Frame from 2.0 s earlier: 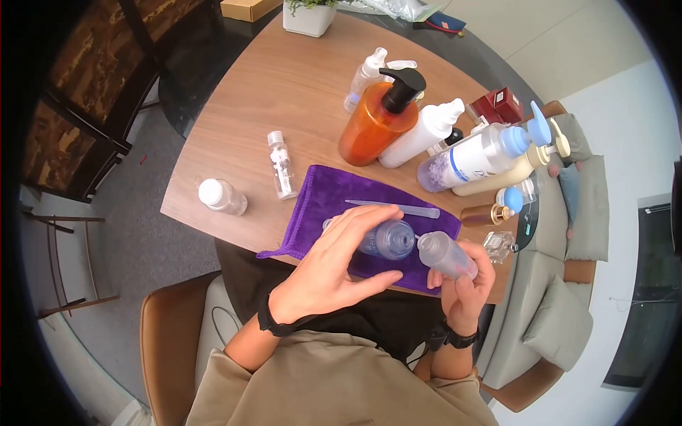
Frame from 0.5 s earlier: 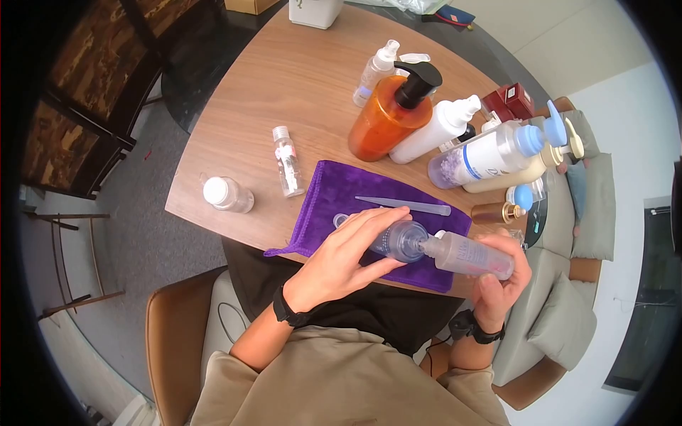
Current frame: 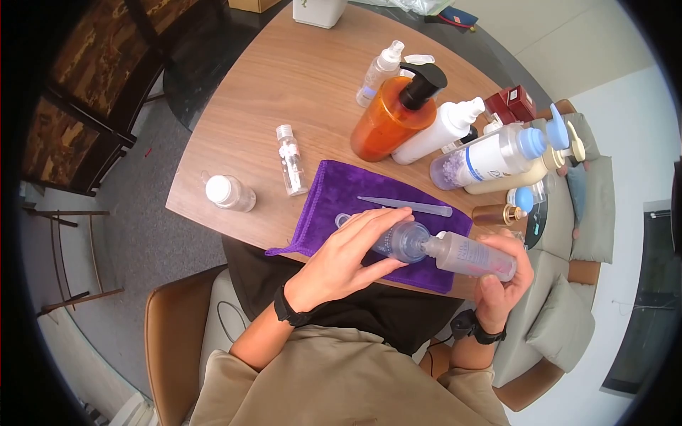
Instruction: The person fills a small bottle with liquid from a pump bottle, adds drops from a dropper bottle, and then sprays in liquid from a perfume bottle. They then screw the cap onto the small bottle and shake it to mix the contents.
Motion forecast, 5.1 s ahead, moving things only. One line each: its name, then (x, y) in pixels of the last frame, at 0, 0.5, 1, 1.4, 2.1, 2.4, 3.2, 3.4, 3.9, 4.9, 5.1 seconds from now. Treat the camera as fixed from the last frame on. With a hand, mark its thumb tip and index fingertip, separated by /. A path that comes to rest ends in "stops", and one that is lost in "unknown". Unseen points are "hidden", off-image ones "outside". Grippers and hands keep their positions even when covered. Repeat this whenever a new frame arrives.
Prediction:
small frosted bottle: (474, 257) (476, 258) (478, 257) (479, 257) (478, 252) (474, 251) (466, 249) (465, 249) (469, 249) (415, 294) (387, 297)
small translucent cap: (342, 220) (342, 220) (342, 220) (342, 220) (342, 220) (342, 220) (342, 220) (342, 220) (342, 220) (329, 241) (345, 267)
right hand: (482, 277)/(481, 238) (481, 278)/(486, 235) (479, 277)/(487, 234) (481, 275)/(490, 233) (479, 271)/(489, 229) (476, 271)/(487, 230) (467, 268)/(484, 237) (466, 267)/(483, 237) (473, 265)/(485, 234) (425, 306)/(417, 280) (394, 314)/(392, 286)

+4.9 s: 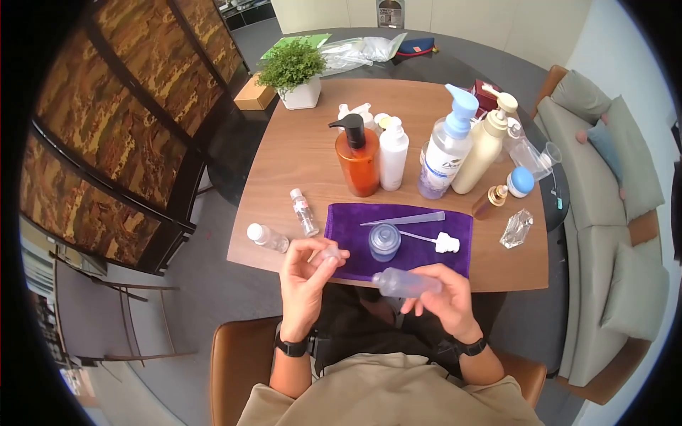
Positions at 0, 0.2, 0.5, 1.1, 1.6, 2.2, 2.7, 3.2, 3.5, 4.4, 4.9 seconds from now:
small frosted bottle: (408, 284) (383, 290) (385, 293) (426, 310) (440, 313) (436, 315) (513, 251) (504, 229) stops
small translucent cap: (330, 255) (338, 267) (349, 283) (401, 307) (423, 310) (428, 312) (522, 248) (512, 224) stops
small clear bottle with white cap: (269, 237) (269, 237) (269, 237) (269, 237) (269, 237) (269, 237) (269, 237) (267, 241) (283, 270) (432, 326) (510, 248)
left hand: (335, 258)/(327, 246) (333, 271)/(326, 265) (351, 291)/(335, 280) (408, 316)/(392, 305) (426, 319)/(417, 308) (428, 324)/(421, 307) (269, 272)/(256, 265) (286, 246)/(259, 226) (301, 287)/(288, 250) (427, 354)/(436, 316) (299, 244)/(291, 223)
right hand: (419, 294)/(409, 272) (393, 304)/(387, 281) (391, 304)/(391, 279) (419, 322)/(421, 288) (431, 330)/(435, 296) (430, 334)/(425, 306) (500, 262)/(528, 234) (500, 235)/(516, 213) (499, 236)/(520, 206) (453, 332)/(445, 311) (517, 260)/(528, 239)

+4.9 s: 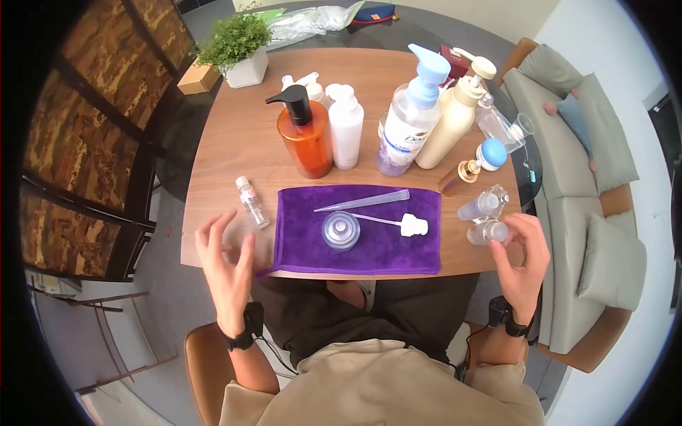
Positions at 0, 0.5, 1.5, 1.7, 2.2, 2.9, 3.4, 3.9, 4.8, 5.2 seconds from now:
slim clear bottle with pink label: (253, 203) (250, 213) (367, 323) (386, 317) (467, 236) (455, 232) stops
white pump head with tube: (411, 225) (411, 225) (411, 225) (411, 225) (411, 225) (411, 225) (411, 225) (406, 235) (438, 240) (460, 242)
left hand: (249, 240)/(238, 218) (264, 230)/(248, 205) (373, 340)/(368, 310) (383, 335)/(385, 303) (329, 275)/(332, 271) (320, 266)/(321, 264) (355, 272)/(311, 211) (359, 255)/(333, 206) (355, 253)/(335, 216) (356, 254)/(336, 217)
right hand: (494, 243)/(506, 222) (492, 233)/(503, 211) (394, 328)/(388, 313) (405, 327)/(409, 305) (476, 248)/(488, 232) (452, 263)/(454, 256) (401, 250)/(407, 206) (397, 248)/(397, 211) (423, 258)/(437, 223) (439, 258)/(455, 224)

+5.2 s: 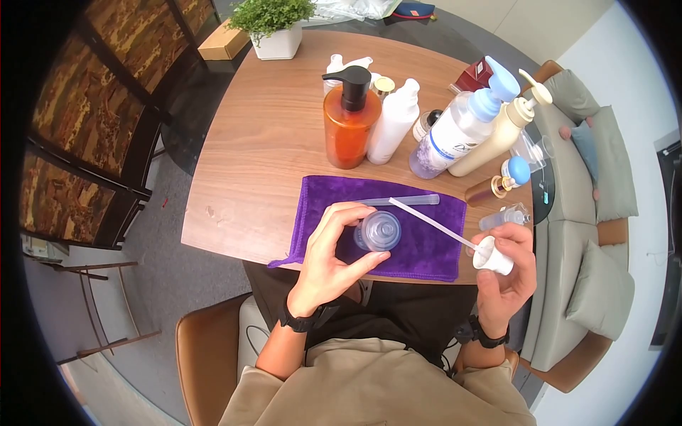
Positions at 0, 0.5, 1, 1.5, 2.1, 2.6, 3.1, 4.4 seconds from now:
white pump head with tube: (490, 256) (504, 261) (513, 261) (441, 225) (393, 233) (391, 232) (390, 230) (392, 235)
right hand: (473, 270)/(496, 240) (482, 278)/(520, 236) (490, 285)/(529, 240) (420, 248)/(445, 191) (377, 253)/(394, 195) (378, 250)/(398, 173) (372, 262)/(389, 185) (383, 264)/(391, 196)

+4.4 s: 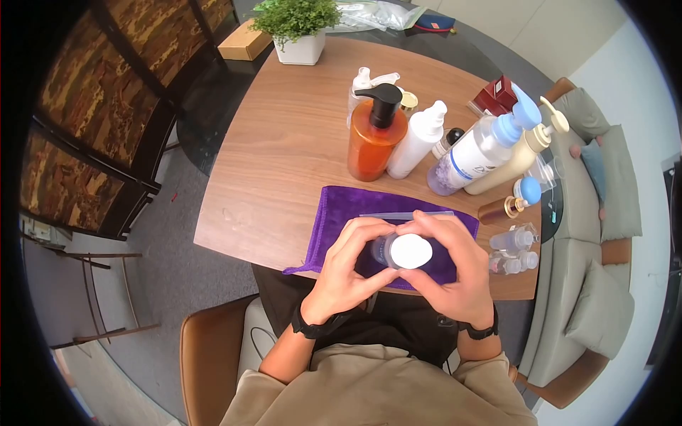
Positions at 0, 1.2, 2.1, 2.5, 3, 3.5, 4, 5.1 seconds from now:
white pump head with tube: (410, 251) (409, 251) (411, 250) (409, 251) (411, 249) (411, 251) (410, 246) (390, 255)
right hand: (401, 279)/(414, 216) (395, 277)/(412, 221) (397, 275)/(413, 217) (397, 275)/(409, 223) (397, 272)/(411, 225) (397, 268)/(411, 213) (393, 261)/(415, 212) (401, 289)/(432, 238)

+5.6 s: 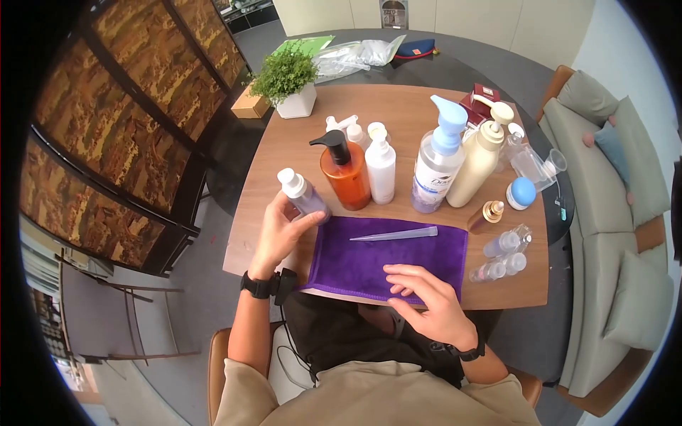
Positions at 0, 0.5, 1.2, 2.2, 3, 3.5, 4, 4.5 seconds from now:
translucent blue bottle: (308, 200) (316, 185) stops
white pump head with tube: (290, 180) (302, 169) stops
left hand: (323, 215)/(313, 191) (329, 204)/(320, 179) (377, 328)/(374, 337) (327, 239)/(307, 264) (332, 248)/(305, 269) (331, 252)/(305, 271) (332, 248)/(306, 265) (345, 253)/(337, 241)
right hand: (392, 301)/(391, 281) (398, 296)/(395, 284) (399, 296)/(396, 285) (405, 292)/(424, 302) (417, 291)/(436, 308) (415, 293)/(432, 308) (418, 288)/(416, 297) (417, 291)/(406, 294)

